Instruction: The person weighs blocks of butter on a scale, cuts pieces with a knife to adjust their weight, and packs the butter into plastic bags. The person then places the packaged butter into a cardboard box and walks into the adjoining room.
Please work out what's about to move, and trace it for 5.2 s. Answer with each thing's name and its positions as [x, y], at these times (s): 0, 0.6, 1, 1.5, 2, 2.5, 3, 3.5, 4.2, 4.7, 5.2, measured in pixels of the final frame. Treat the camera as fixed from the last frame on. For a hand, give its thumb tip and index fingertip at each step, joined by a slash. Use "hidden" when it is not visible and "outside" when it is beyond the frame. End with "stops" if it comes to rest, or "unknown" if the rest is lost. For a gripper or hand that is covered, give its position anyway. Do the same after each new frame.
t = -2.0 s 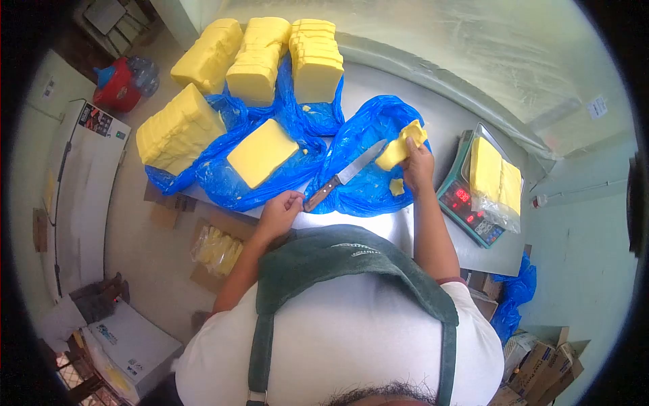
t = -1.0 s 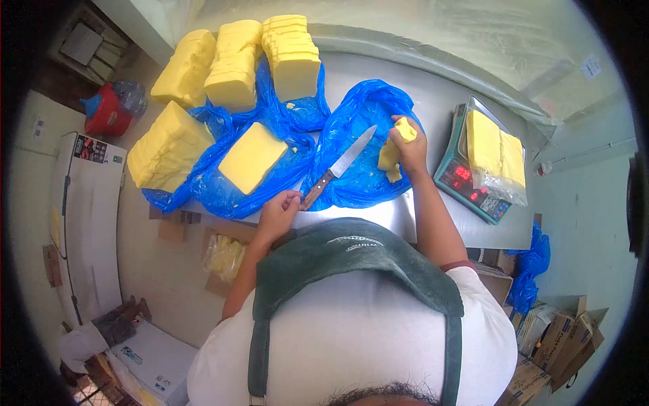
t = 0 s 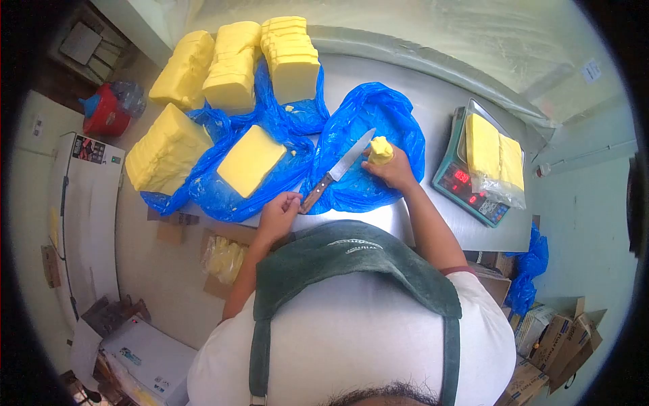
long butter strip: [380, 151] [409, 129] [404, 132] [403, 139] [469, 146] [557, 230] [547, 226] [493, 196] [497, 186] [504, 189] hidden
left hand: [297, 198]/[299, 196] [297, 199]/[300, 196] [300, 199]/[301, 195] [297, 203]/[298, 199] [328, 203]/[329, 199] [468, 218]/[478, 210] [489, 178]/[496, 168] [479, 182]/[493, 167] [481, 186]/[500, 167] [479, 185]/[498, 171] [528, 190]/[521, 178]
right hand: [364, 160]/[369, 145] [401, 121]/[402, 118] [413, 131]/[398, 117] [393, 135]/[390, 126] [438, 152]/[443, 152] [550, 222]/[554, 207] [535, 213]/[543, 206] [500, 196]/[503, 184] [497, 196]/[509, 177] [488, 181]/[501, 164] [498, 203]/[513, 199]

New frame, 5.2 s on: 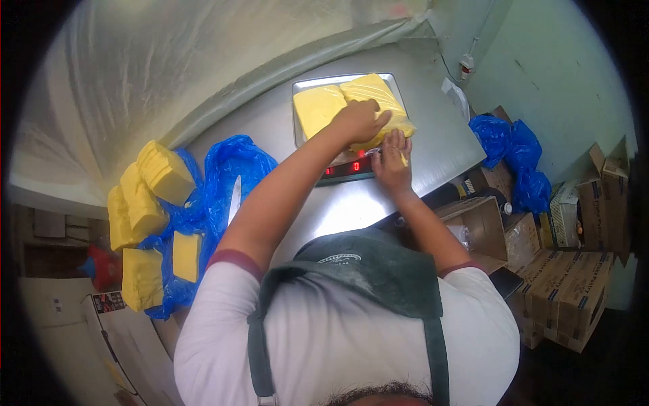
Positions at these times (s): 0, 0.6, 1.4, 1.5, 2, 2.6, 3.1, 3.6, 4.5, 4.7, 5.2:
wooden-handled knife: [235, 203] [235, 203] [234, 226] stops
small butter scrap: [267, 201] [267, 201] [264, 203] [265, 202] [326, 180] hidden hidden hidden hidden hidden hidden
clear plastic bag of butter: [352, 109] [350, 112] [350, 112] [350, 112] [350, 112] [346, 111] [328, 116] [291, 141] hidden hidden hidden
left hand: [386, 113]/[374, 108] [337, 151]/[327, 129] [223, 263]/[218, 258] [226, 263]/[220, 258] [257, 225]/[255, 216] [343, 155]/[329, 122] [326, 172]/[318, 144] [220, 266]/[215, 260] [232, 344]/[232, 342] [234, 350]/[235, 348] [237, 349]/[238, 348]
right hand: [376, 151]/[389, 132] [385, 168]/[379, 153] [262, 210]/[260, 198] [263, 208]/[259, 195] [331, 180]/[320, 164] [361, 125]/[362, 121] [360, 122]/[357, 115] [281, 194]/[273, 185] [127, 242]/[108, 240] [125, 238]/[105, 254] [124, 234]/[114, 261]

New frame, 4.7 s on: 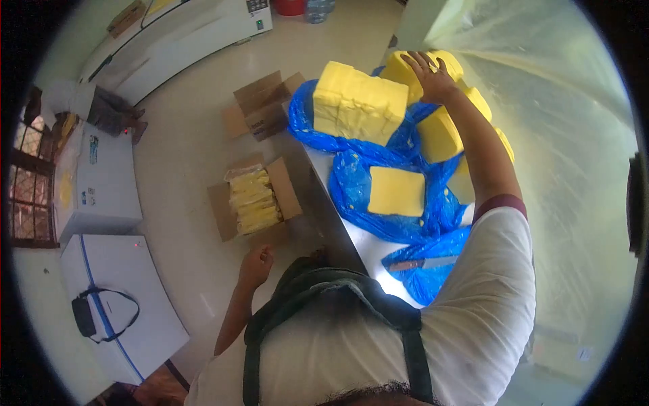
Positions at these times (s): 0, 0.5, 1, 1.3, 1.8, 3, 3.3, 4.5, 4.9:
wide butter slab: hidden hidden hidden hidden hidden hidden hidden [431, 86] [522, 207]
left hand: [272, 252]/[269, 245] [269, 249]/[267, 244] [268, 248]/[266, 243] [268, 253]/[265, 248] [267, 252]/[265, 247] [263, 257]/[260, 252] [264, 254]/[261, 248] [263, 255]/[261, 249] [362, 249]/[363, 244]
right hand: [423, 95]/[405, 52] [421, 87]/[382, 55] [418, 89]/[383, 54] [419, 89]/[382, 55] [417, 88]/[383, 50] [421, 108]/[398, 62] [416, 105]/[409, 66] [442, 76]/[451, 76] [547, 202]/[547, 196]

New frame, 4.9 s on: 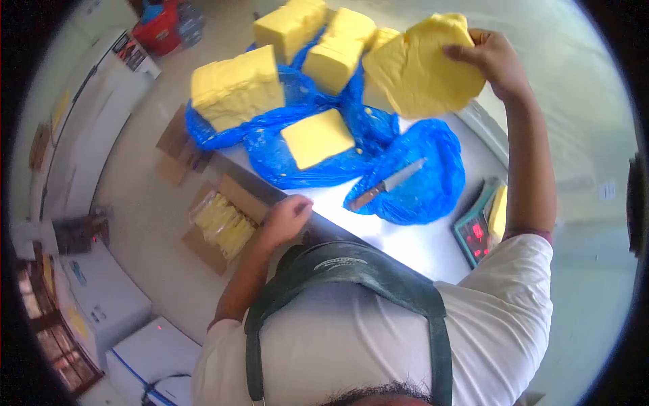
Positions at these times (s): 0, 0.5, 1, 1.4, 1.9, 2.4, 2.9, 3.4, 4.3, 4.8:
wooden-handled knife: [388, 184] [399, 182] [444, 179] [447, 186] [439, 184] [413, 192] [400, 195] [401, 196] [419, 203] hidden
wide butter slab: [424, 69] [448, 188] [443, 188] [444, 188] [442, 187] [443, 186] [445, 181] [452, 184] stops
cut butter strip: hidden hidden hidden hidden hidden hidden [422, 170] [426, 166] [511, 242] [506, 272]
left hand: [310, 206]/[310, 201] [380, 202]/[373, 195] [424, 212]/[420, 202] [431, 216]/[419, 212] [422, 210]/[409, 209] [402, 209]/[391, 208] [393, 214]/[381, 213] [393, 213]/[382, 213] [421, 224]/[418, 214] [500, 250]/[510, 246]
right hand: [445, 48]/[447, 45] [455, 183]/[462, 175] [450, 193]/[459, 184] [451, 193]/[460, 186] [451, 191]/[462, 188] [450, 191]/[461, 187] [460, 168]/[470, 159] [417, 177]/[425, 164] [524, 246]/[511, 229] [508, 274]/[514, 268]

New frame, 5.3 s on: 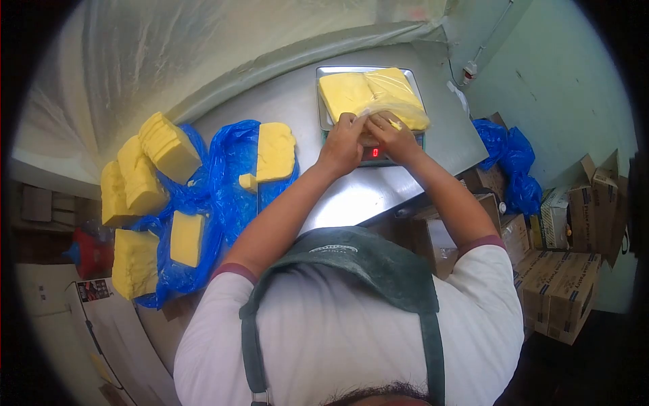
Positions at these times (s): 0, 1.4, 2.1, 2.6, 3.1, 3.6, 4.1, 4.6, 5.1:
small butter piece: hidden hidden hidden hidden [293, 169] [401, 184] hidden hidden hidden
left hand: [355, 138]/[365, 111] [235, 224]/[233, 224] [261, 236]/[257, 241] [261, 237]/[259, 244] [253, 234]/[245, 242] [364, 134]/[365, 123] [368, 114]/[382, 96] [365, 113]/[380, 95] [363, 119]/[379, 104]
right hand: [374, 133]/[365, 116] [326, 175]/[325, 160] [241, 181]/[242, 178] [235, 175]/[241, 165] [289, 154]/[283, 158] [401, 175]/[395, 167] [412, 125]/[411, 140] [389, 118]/[393, 102] [391, 124]/[391, 108]

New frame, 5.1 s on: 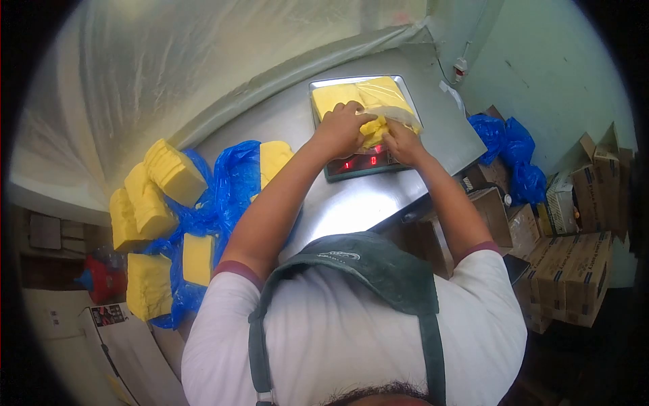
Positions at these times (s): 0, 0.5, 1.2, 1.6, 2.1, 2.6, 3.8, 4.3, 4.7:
wooden-handled knife: hidden [264, 240] [264, 240] [263, 235] [262, 234] [262, 237] [257, 225] hidden hidden
small butter chunk: [255, 202] [255, 202] [255, 202] hidden hidden hidden [280, 172] [406, 148] hidden
left hand: [356, 129]/[371, 113] [265, 178]/[265, 157] [245, 231]/[239, 229] [271, 254]/[263, 256] [271, 254]/[265, 258] [269, 256]/[265, 258] [261, 255]/[249, 256] [305, 174]/[302, 167] [364, 127]/[370, 103]
right hand: [385, 131]/[383, 115] [402, 164]/[400, 153] [306, 194]/[302, 178] [249, 204]/[248, 198] [251, 201]/[252, 197] [257, 209]/[254, 200] [271, 156]/[266, 165] [408, 121]/[397, 131] [383, 131]/[384, 115]

